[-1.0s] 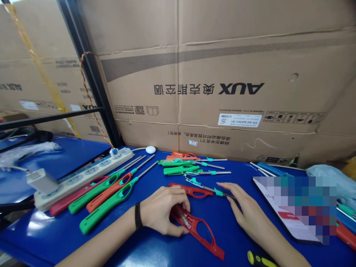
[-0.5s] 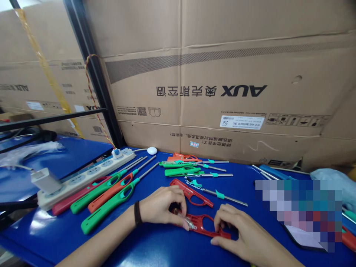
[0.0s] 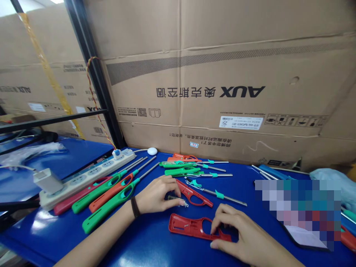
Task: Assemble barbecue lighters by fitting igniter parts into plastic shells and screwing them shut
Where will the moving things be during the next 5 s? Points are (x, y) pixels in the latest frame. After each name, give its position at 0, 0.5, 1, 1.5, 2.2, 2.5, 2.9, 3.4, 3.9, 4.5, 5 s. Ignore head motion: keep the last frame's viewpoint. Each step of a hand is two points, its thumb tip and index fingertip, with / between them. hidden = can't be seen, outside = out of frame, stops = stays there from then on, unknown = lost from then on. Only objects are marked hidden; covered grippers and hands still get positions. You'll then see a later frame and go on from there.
metal nozzle tube with green collar and igniter wires: (219, 195) (219, 195) (219, 195) (219, 195) (219, 194) (220, 197) (233, 182) (226, 193) (224, 196) (224, 201) (227, 203)
small green plastic trigger: (196, 184) (196, 184) (196, 184) (196, 184) (196, 184) (196, 184) (212, 168) (197, 183) (198, 191) (198, 194) (199, 202)
left hand: (185, 202)/(180, 198) (190, 226)/(188, 221) (188, 210)/(187, 211) (179, 191)/(176, 191) (185, 207)/(182, 202) (185, 190)/(183, 194) (187, 194)/(187, 194) (186, 198)/(181, 191) (182, 180)/(182, 196) (185, 185)/(183, 197) (183, 182)/(186, 194)
right hand: (214, 242)/(215, 235) (214, 246)/(213, 236) (214, 248)/(213, 238) (217, 242)/(214, 236) (222, 202)/(217, 196) (224, 199)/(222, 200) (234, 188)/(233, 184) (227, 197)/(226, 193) (225, 203)/(216, 190) (224, 202)/(220, 202) (222, 204)/(221, 205)

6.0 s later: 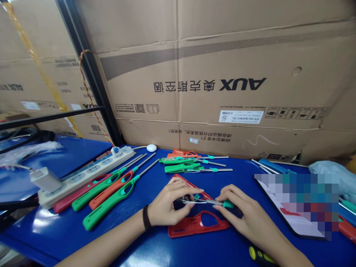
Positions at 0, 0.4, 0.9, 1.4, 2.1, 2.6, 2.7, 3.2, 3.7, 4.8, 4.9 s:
red lighter shell half with open interior: (197, 225) (197, 225) (199, 226) (195, 235) (202, 224) (201, 222) (201, 222) (199, 215) (197, 218) stops
metal nozzle tube with green collar and igniter wires: (224, 203) (230, 202) (236, 207) (239, 215) (239, 216) (240, 216) (239, 218) (238, 217) (229, 220) stops
left hand: (192, 203)/(204, 193) (196, 208)/(200, 192) (196, 218)/(203, 204) (197, 239)/(204, 220) (198, 234)/(203, 213) (198, 234)/(199, 212) (198, 232)/(200, 214) (196, 222)/(201, 211) (198, 225)/(199, 211) (201, 227)/(203, 222) (201, 227)/(202, 222)
right hand: (219, 204)/(219, 206) (220, 203)/(220, 202) (223, 211)/(223, 208) (222, 216)/(232, 223) (222, 216)/(230, 223) (221, 214)/(231, 226) (220, 218)/(231, 225) (222, 218)/(230, 219) (216, 223)/(218, 219) (218, 221)/(219, 223) (218, 221)/(219, 223)

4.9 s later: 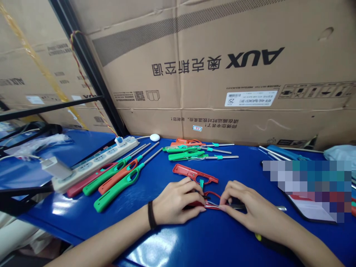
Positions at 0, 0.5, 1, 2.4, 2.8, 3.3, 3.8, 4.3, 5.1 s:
clear plastic gas tank: hidden hidden hidden hidden (180, 183) (180, 183) (185, 184) (188, 186) (176, 186)
left hand: (205, 210)/(206, 205) (205, 210)/(205, 206) (205, 211)/(205, 206) (204, 210)/(205, 206) (205, 210)/(205, 209) (207, 213)/(208, 211) (186, 185)/(184, 182) (187, 188)/(185, 186) (189, 172)/(190, 179)
right hand: (222, 205)/(223, 207) (220, 205)/(222, 209) (220, 208)/(222, 211) (217, 202)/(215, 204) (215, 198)/(216, 205) (217, 190)/(219, 196) (213, 197)/(209, 200) (210, 201)/(211, 204) (212, 199)/(213, 204)

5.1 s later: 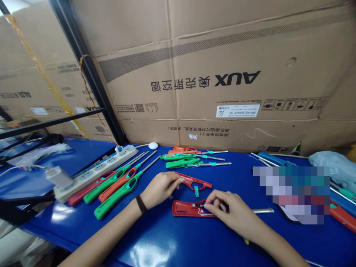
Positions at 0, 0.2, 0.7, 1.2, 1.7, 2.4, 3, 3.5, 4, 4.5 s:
clear plastic gas tank: (173, 193) (178, 193) (173, 191) (190, 191) (191, 193) (197, 199) (196, 201) (197, 201) (198, 203) (198, 205)
left hand: (184, 180)/(186, 186) (181, 183)/(183, 181) (176, 193)/(175, 190) (196, 187)/(196, 191) (196, 197)/(201, 196) (196, 200)/(208, 187) (196, 201)/(208, 188) (197, 202)/(207, 190) (197, 203)/(209, 191) (196, 204)/(209, 195)

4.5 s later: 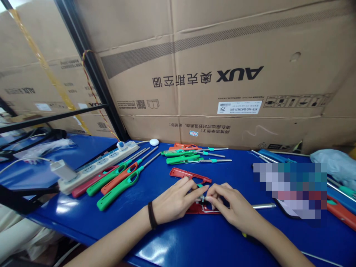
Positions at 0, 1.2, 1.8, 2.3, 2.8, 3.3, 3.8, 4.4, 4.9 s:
red lighter shell half with open interior: (200, 209) (197, 210) (197, 210) (197, 208) (200, 208) (211, 211) (211, 209) (211, 209) (214, 211)
metal nozzle tube with green collar and igniter wires: (233, 208) (226, 209) (226, 209) (228, 209) (256, 203) stops
clear plastic gas tank: (197, 199) (187, 207) (185, 210) (185, 209) (189, 208) (198, 208) (198, 207) (198, 207) (203, 210)
small green plastic trigger: (201, 187) (201, 187) (201, 187) (201, 187) (201, 187) (201, 187) (203, 189) (213, 182) (218, 182)
left hand: (195, 197)/(208, 189) (189, 211)/(192, 207) (178, 217)/(187, 207) (182, 216)/(195, 213) (181, 219)/(196, 214) (192, 205)/(195, 207) (197, 185)/(198, 186) (208, 176)/(208, 183) (216, 201)/(217, 182)
right hand: (208, 196)/(209, 204) (205, 208)/(206, 210) (206, 210)/(207, 211) (208, 209)/(208, 212) (213, 186)/(214, 191) (214, 188)/(211, 187) (209, 187)/(208, 189) (217, 184)/(218, 185) (214, 185)/(215, 181)

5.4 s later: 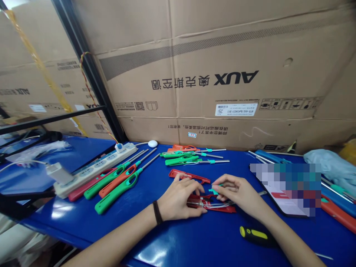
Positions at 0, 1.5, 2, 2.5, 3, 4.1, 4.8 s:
metal nozzle tube with green collar and igniter wires: (242, 200) (239, 199) (238, 203) (234, 208) (241, 207) (238, 206) (242, 208)
small green plastic trigger: (214, 191) (206, 194) (207, 194) (206, 193) (206, 192) stops
left hand: (206, 214)/(204, 195) (204, 195)/(199, 198) (205, 196)/(200, 198) (205, 195)/(200, 198) (205, 194)/(198, 197) (203, 193)/(198, 196) (202, 192)/(196, 196)
right hand: (212, 188)/(214, 187) (219, 205)/(220, 205) (219, 205)/(219, 208) (223, 212)/(219, 209) (232, 211)/(227, 204) (231, 203)/(230, 209) (231, 215)/(226, 209)

